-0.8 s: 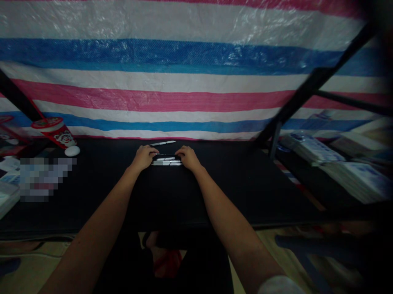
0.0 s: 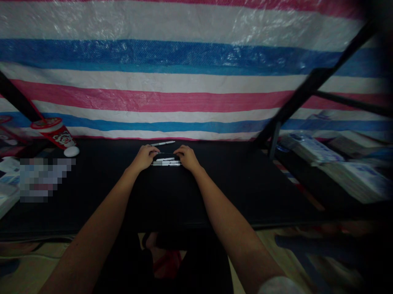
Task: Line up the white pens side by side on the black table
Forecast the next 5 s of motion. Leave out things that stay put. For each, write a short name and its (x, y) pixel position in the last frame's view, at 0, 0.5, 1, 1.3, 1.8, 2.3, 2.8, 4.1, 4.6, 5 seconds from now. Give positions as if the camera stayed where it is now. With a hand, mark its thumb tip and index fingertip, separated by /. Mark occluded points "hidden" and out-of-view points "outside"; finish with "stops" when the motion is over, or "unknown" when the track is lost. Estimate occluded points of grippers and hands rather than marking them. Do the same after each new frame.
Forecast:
white pen: (165, 159) (165, 159) (169, 156) (170, 156) (168, 156) (168, 153) stops
left hand: (156, 152)/(160, 153) (159, 151)/(161, 153) (145, 154)/(147, 155) (149, 155)/(152, 156) (155, 154)/(157, 156) (159, 154)/(164, 151) stops

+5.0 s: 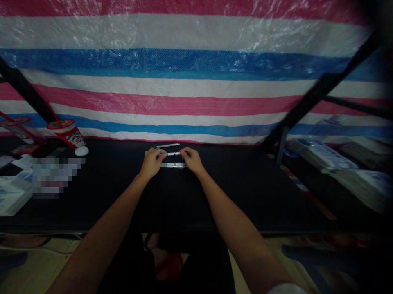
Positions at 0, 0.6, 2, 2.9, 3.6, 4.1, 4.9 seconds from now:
white pen: (173, 154) (174, 152) (173, 150) (174, 150) (172, 157) (172, 161) (172, 162)
left hand: (165, 154)/(167, 154) (166, 152)/(165, 149) (150, 140)/(164, 149) (151, 141)/(166, 150) (164, 155)/(162, 159) (164, 158)/(162, 160) (161, 149)/(162, 148)
right hand: (180, 151)/(180, 155) (184, 145)/(181, 150) (190, 147)/(186, 147) (191, 147)/(186, 147) (185, 156)/(182, 158) (184, 159)/(182, 161) (186, 150)/(182, 153)

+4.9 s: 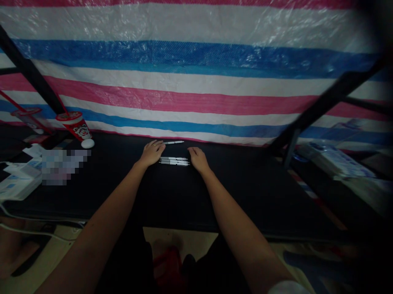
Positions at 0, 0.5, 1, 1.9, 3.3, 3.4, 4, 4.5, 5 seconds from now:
white pen: (173, 142) (173, 143) (177, 147) (177, 150) (181, 146) (180, 146) (180, 147) (181, 147) (185, 145)
left hand: (165, 145)/(166, 145) (164, 146)/(167, 149) (167, 144)/(167, 146) (171, 149)/(172, 150) (173, 150)/(172, 150) (174, 152)/(173, 148) (171, 148)/(171, 155) (174, 152)/(173, 153) (172, 149)/(171, 155)
right hand: (190, 148)/(186, 150) (190, 148)/(187, 151) (184, 151)/(184, 143) (183, 152)/(179, 150) (188, 144)/(188, 142) (187, 144)/(187, 143) (185, 145)/(186, 143) (186, 146)/(187, 143) (190, 144)/(191, 142)

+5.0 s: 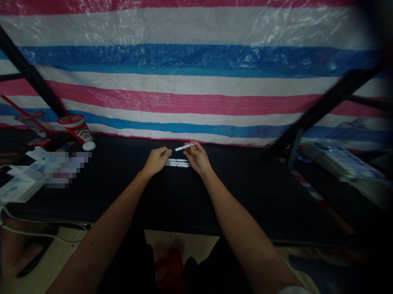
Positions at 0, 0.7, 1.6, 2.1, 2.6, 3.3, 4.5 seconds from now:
white pen: (184, 147) (188, 148) (182, 151) (180, 151) (180, 152) (180, 153) (175, 157)
left hand: (171, 150)/(170, 156) (161, 150)/(163, 150) (171, 155)/(171, 153) (171, 153)/(170, 154) (170, 153)/(171, 154) (172, 153)/(172, 154) (168, 150)/(170, 149)

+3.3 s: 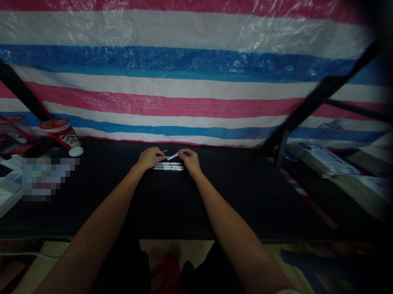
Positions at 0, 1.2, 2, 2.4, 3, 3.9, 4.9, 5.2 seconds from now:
left hand: (166, 156)/(165, 157) (161, 153)/(163, 152) (160, 151)/(164, 151) (159, 152)/(163, 148) (153, 148)/(158, 152) (163, 156)/(164, 157) stops
right hand: (178, 152)/(178, 151) (181, 153)/(179, 152) (179, 157)/(176, 157) (181, 156)/(176, 155) (187, 153)/(182, 154) (177, 157)/(170, 158) stops

